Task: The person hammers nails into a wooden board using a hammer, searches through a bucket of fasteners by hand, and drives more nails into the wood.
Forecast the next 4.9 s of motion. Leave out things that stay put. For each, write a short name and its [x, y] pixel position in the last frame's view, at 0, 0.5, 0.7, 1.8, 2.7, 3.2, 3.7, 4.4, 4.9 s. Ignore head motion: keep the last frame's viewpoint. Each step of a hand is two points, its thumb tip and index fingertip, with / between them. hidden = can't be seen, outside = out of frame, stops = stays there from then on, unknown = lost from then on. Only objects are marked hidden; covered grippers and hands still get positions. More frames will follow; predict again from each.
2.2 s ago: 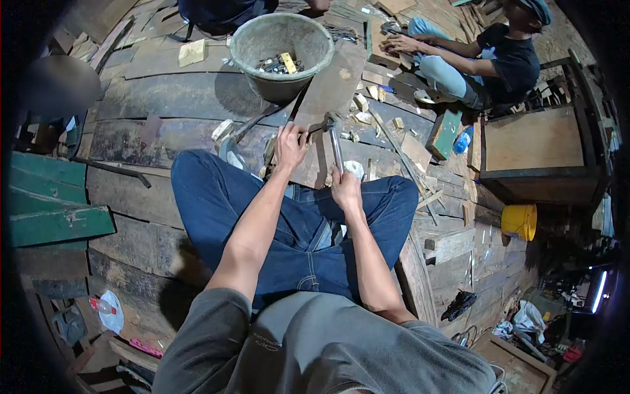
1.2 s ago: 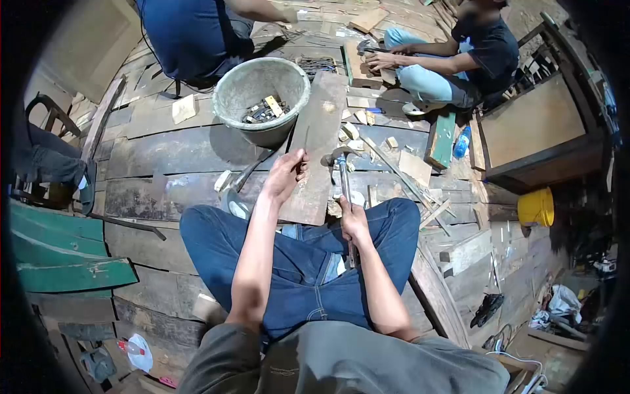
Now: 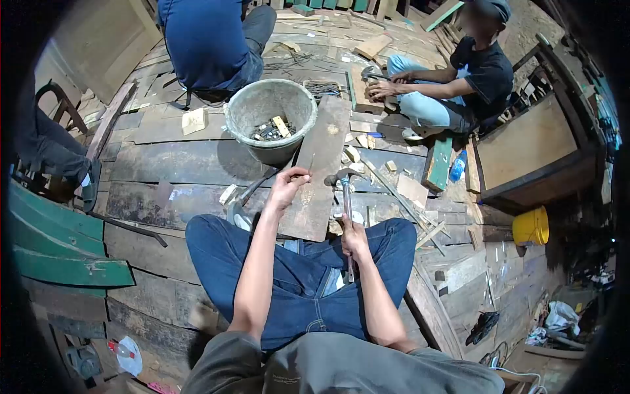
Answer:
long metal nail: [312, 164] [305, 162] [306, 166] [302, 193] [305, 192] [307, 192] [313, 192] [310, 184] [309, 181]
left hand: [309, 177]/[310, 174] [306, 173]/[304, 173] [307, 178]/[301, 176] [299, 195]/[298, 191] [297, 194]/[297, 191] [297, 194]/[297, 192] [303, 200]/[302, 198] [303, 188]/[302, 185] [300, 187]/[300, 185]

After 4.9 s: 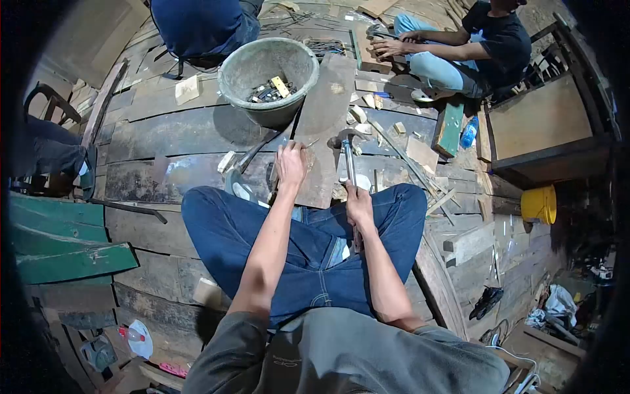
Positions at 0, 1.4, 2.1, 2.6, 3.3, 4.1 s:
claw hammer: [351, 176] [337, 160] [335, 165] [342, 157] [368, 171] [368, 170]
left hand: [302, 150]/[302, 148] [295, 155]/[297, 146] [297, 154]/[298, 146] [300, 150]/[299, 147] [303, 151]/[301, 149] [310, 149]/[315, 143]
right hand: [348, 181]/[347, 194] [333, 176]/[340, 187] [335, 174]/[345, 181] [338, 173]/[345, 183] [365, 169]/[365, 186] [365, 169]/[367, 185]

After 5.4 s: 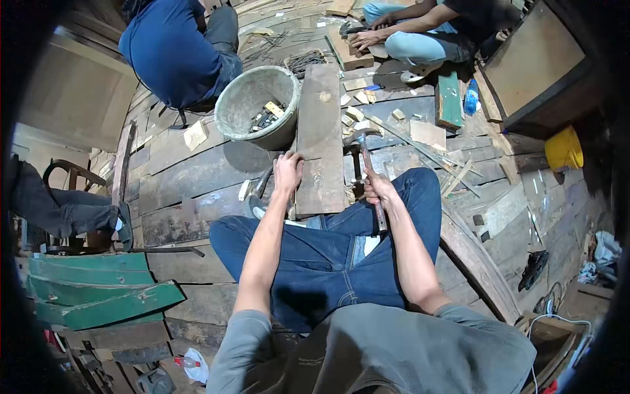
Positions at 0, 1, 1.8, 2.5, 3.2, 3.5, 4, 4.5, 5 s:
claw hammer: [369, 170] [330, 169] [329, 167] [328, 166] [331, 163] [334, 163] [333, 164] [372, 163] [368, 164]
right hand: [365, 167]/[371, 182] [335, 182]/[346, 189] [332, 180]/[345, 188] [335, 177]/[349, 185] [336, 175]/[351, 181] [335, 179]/[350, 187] [337, 174]/[350, 183] [372, 161]/[376, 180] [370, 161]/[374, 181]

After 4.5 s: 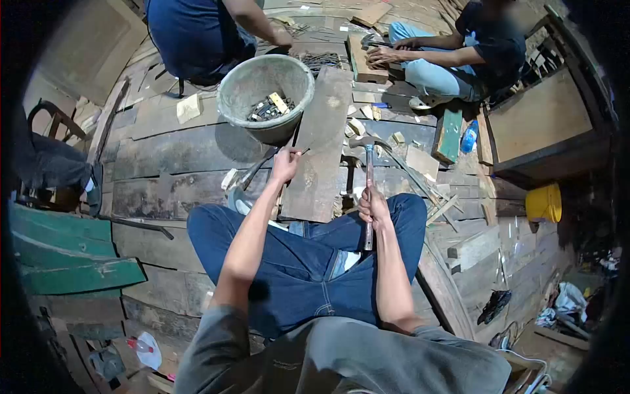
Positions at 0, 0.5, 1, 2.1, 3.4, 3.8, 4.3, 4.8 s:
long metal nail: [304, 152] [308, 152] [310, 148] [293, 162] [309, 163] [303, 161] [332, 64] hidden
left hand: [300, 154]/[297, 152] [301, 153]/[301, 153] [299, 161]/[310, 148] [296, 156]/[292, 150] [301, 168]/[298, 160] [301, 165]/[299, 163] [327, 65]/[323, 61] [308, 49]/[305, 47]

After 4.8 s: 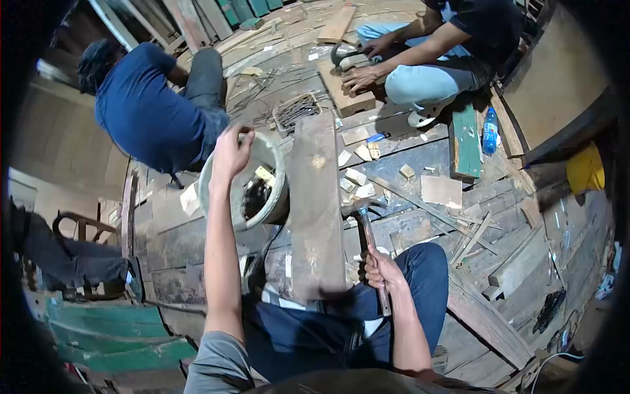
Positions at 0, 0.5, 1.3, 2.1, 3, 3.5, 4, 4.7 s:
claw hammer: [372, 246] [367, 261] [365, 264] [352, 293] stops
gray bucket of fasteners: [244, 181] [242, 191] [256, 197] [258, 194] [264, 194] [259, 191] [259, 190] [253, 186]
left hand: [252, 131]/[250, 128] [264, 245]/[252, 234] [293, 260]/[278, 234] [291, 263]/[274, 229] [286, 258]/[275, 235] [279, 253]/[269, 234] [277, 252]/[270, 237] [270, 250]/[262, 237]
right hand: [370, 244]/[376, 264] [368, 248]/[373, 267] [363, 256]/[367, 265] [249, 206]/[251, 203] [272, 219]/[277, 210] [264, 205]/[267, 199] [262, 206]/[265, 202] [259, 199]/[266, 196]

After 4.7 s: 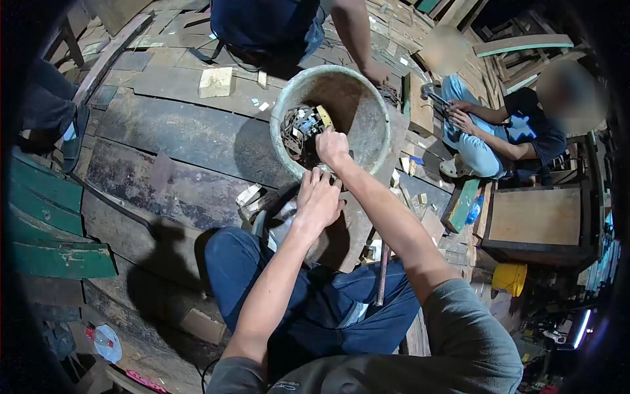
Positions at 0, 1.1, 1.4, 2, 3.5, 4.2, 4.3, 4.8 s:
gray bucket of fasteners: [331, 126] [323, 114] [324, 115] [324, 115] [324, 115] [323, 115] [322, 118] [316, 130]
thin bent nail: hidden [401, 159] [393, 230] [388, 244] hidden hidden hidden hidden
left hand: [339, 202]/[335, 184] [346, 185]/[348, 153] [381, 211]/[379, 199] [382, 245]/[378, 239] [331, 121]/[328, 117] [314, 147]/[319, 132] [310, 153]/[319, 141] [306, 176]/[317, 175]
right hand: [320, 139]/[324, 141] [411, 166]/[408, 161] [406, 239]/[403, 233] [399, 253]/[395, 249] [343, 215]/[371, 197] stops

